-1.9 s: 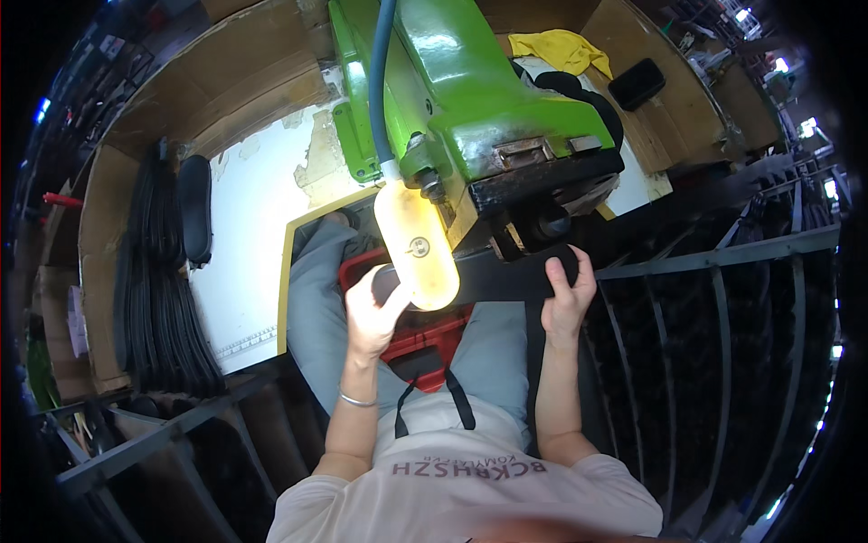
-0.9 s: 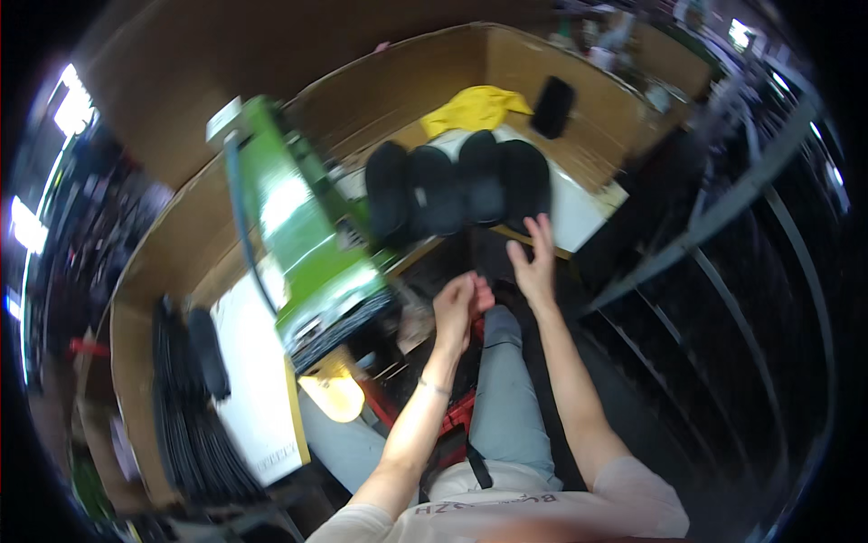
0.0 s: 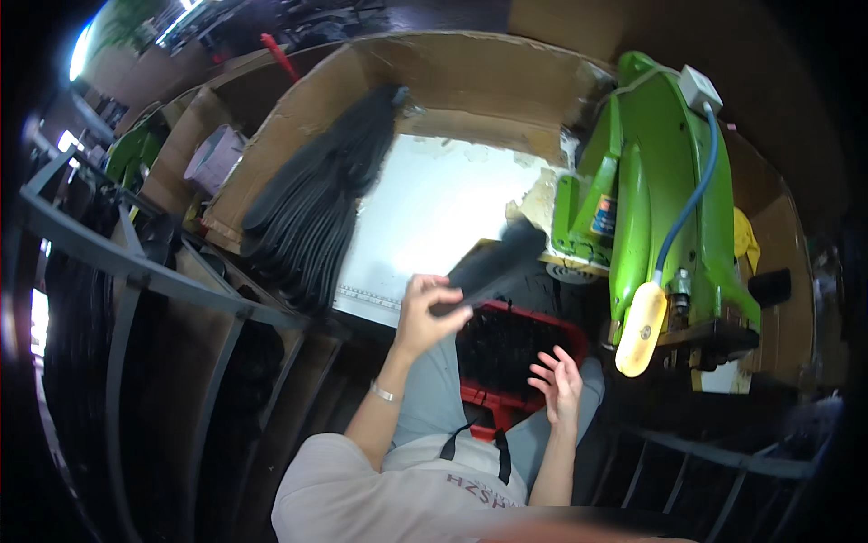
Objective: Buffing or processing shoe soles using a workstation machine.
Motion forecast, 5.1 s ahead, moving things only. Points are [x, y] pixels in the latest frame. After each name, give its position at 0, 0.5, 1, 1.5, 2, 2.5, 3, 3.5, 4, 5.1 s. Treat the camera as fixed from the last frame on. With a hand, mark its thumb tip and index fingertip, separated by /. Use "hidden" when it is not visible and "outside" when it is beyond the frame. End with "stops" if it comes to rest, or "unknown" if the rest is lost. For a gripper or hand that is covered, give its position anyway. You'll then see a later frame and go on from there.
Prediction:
black insole: [488, 267] [582, 409] [611, 413] [631, 376] [575, 359] [585, 402] [613, 414] [625, 379] [634, 379] [583, 364]
left hand: [465, 312]/[457, 295] [582, 380]/[587, 365] [601, 369]/[599, 373] [585, 366]/[589, 356] [480, 339]/[484, 336] [595, 381]/[597, 363] [583, 379]/[594, 367] [571, 359]/[574, 345] [578, 368]/[582, 352] [506, 363]/[505, 349]
right hand: [569, 363]/[562, 351] [554, 447]/[572, 425] [575, 465]/[602, 444] [685, 378]/[697, 364] [613, 366]/[633, 343] [592, 383]/[611, 368] [569, 473]/[582, 456] [664, 393]/[673, 381] [667, 393]/[677, 383] [632, 378]/[648, 361]

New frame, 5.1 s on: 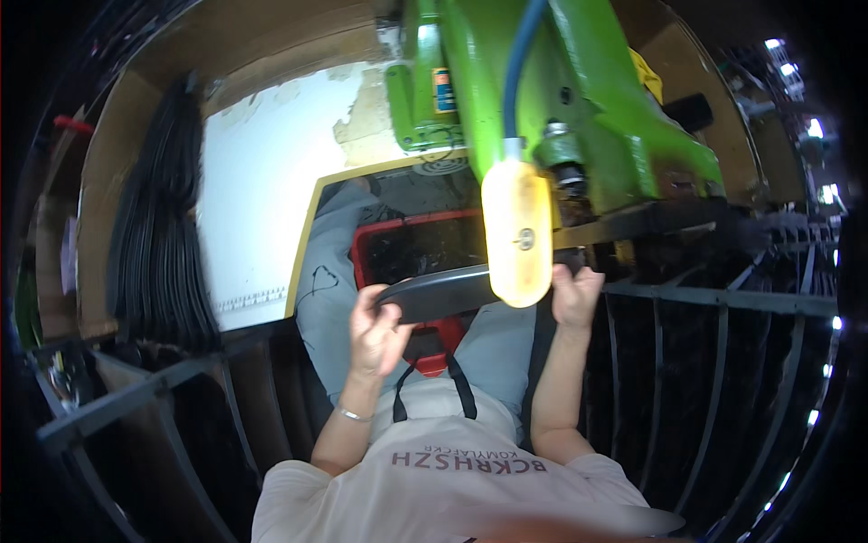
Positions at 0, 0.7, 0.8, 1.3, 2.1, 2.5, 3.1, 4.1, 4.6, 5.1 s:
black insole: [472, 288] [550, 291] [541, 285] [442, 293] [578, 297] [495, 313] [504, 313] hidden hidden hidden
left hand: [398, 306]/[391, 291] [491, 272]/[490, 262] [484, 272]/[480, 258] [369, 288]/[364, 278] [467, 318]/[466, 288] [494, 293]/[490, 285] [439, 288]/[449, 289] [172, 162]/[150, 161] [177, 143]/[148, 145] [168, 159]/[145, 159]
right hand: [551, 264]/[563, 238] [612, 295]/[619, 279] [614, 270]/[619, 258] [515, 265]/[521, 241] [608, 282]/[611, 276] [526, 285]/[533, 274] [546, 277]/[550, 263] [518, 247]/[509, 236] [482, 286]/[479, 276] [496, 289]/[495, 281]

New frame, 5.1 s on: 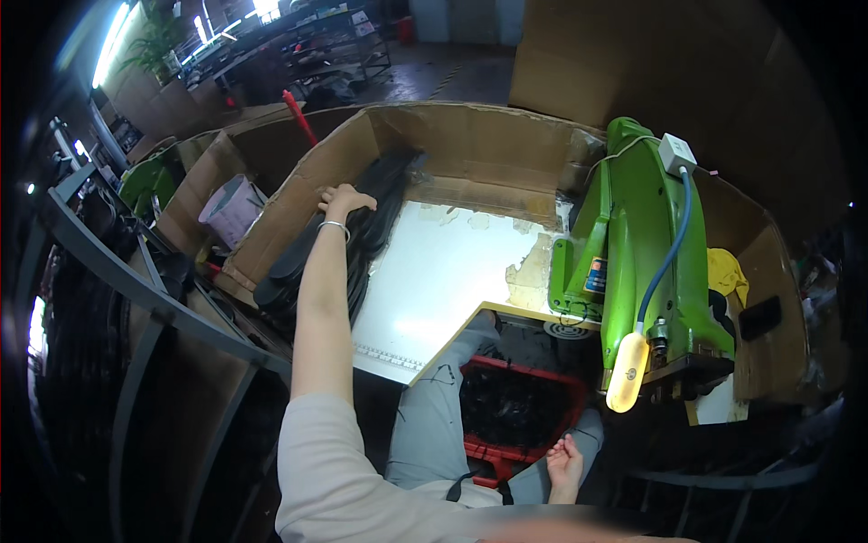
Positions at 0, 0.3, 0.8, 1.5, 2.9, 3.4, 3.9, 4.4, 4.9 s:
black insole: [332, 224] [450, 196] [553, 441] [567, 458] [535, 433] [565, 458] [614, 456] [557, 417] [623, 459]
black insole: hidden [439, 205] [436, 291] stops
left hand: [370, 207]/[348, 192] [407, 222]/[407, 202] [539, 426]/[558, 399] [605, 414]/[598, 417] [485, 431]/[489, 426] [583, 415]/[587, 409] [584, 419]/[586, 410] [540, 395]/[540, 381] [602, 403]/[605, 401]
right hand: [568, 441]/[570, 435] [562, 437]/[559, 429] [565, 476]/[570, 461] [534, 497]/[543, 479] [602, 412]/[623, 390] [562, 466]/[577, 448] [664, 467]/[673, 454] [644, 421]/[660, 402] [677, 465]/[684, 458]

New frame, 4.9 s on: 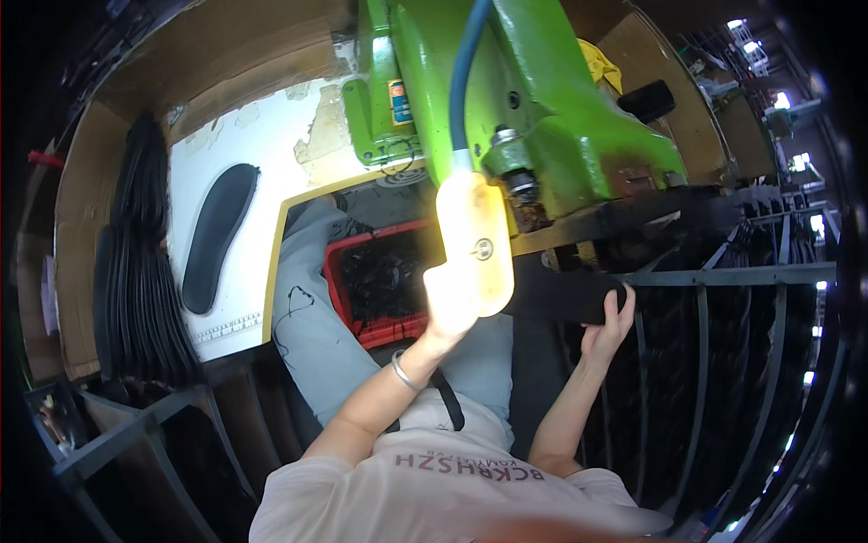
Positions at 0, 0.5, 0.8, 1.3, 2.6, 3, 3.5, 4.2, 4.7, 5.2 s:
black insole: [542, 293] [437, 291] [404, 302] [442, 323] [586, 109] hidden hidden hidden hidden hidden
black insole: [218, 236] [218, 236] [218, 236] [218, 236] [403, 316] [487, 326] [533, 297] [431, 299] [544, 275] [440, 302]
left hand: [479, 264]/[483, 256] [389, 277]/[388, 259] [316, 289]/[315, 277] [436, 328]/[419, 309] [344, 358]/[322, 323] [496, 284]/[491, 276] [483, 278]/[482, 268] [356, 310]/[351, 300] [476, 270]/[462, 261] [373, 304]/[350, 295]
right hand: [611, 291]/[615, 279] [552, 243]/[556, 215] [487, 265]/[492, 242] [473, 274]/[490, 246] [490, 248]/[494, 216] [468, 368]/[475, 342] [566, 321]/[581, 292] [514, 282]/[526, 245] [616, 256]/[633, 234] [526, 273]/[539, 244]

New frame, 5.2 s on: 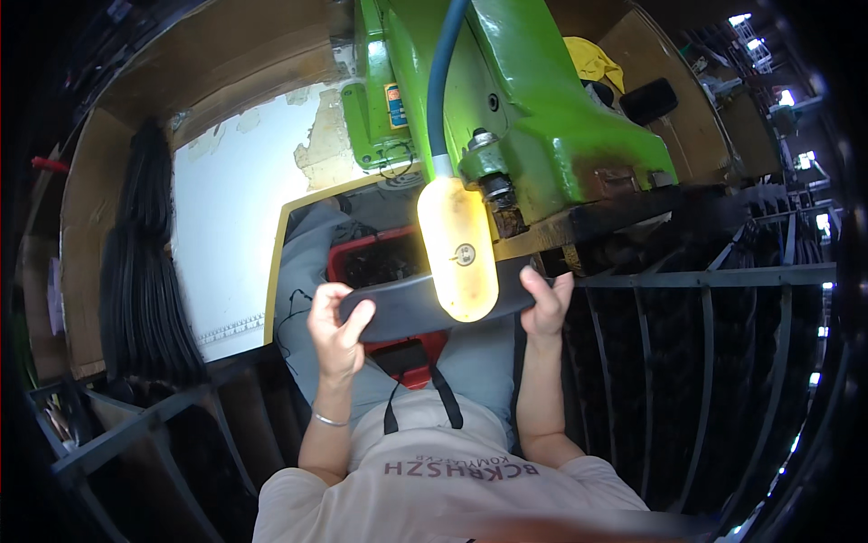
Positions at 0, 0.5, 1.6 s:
black insole: [434, 304] [455, 348] [541, 306]
left hand: [370, 306]/[348, 297] [455, 299]/[452, 280] [476, 296]/[474, 277]
right hand: [524, 275]/[537, 246] [480, 278]/[492, 239] [593, 319]/[600, 298]

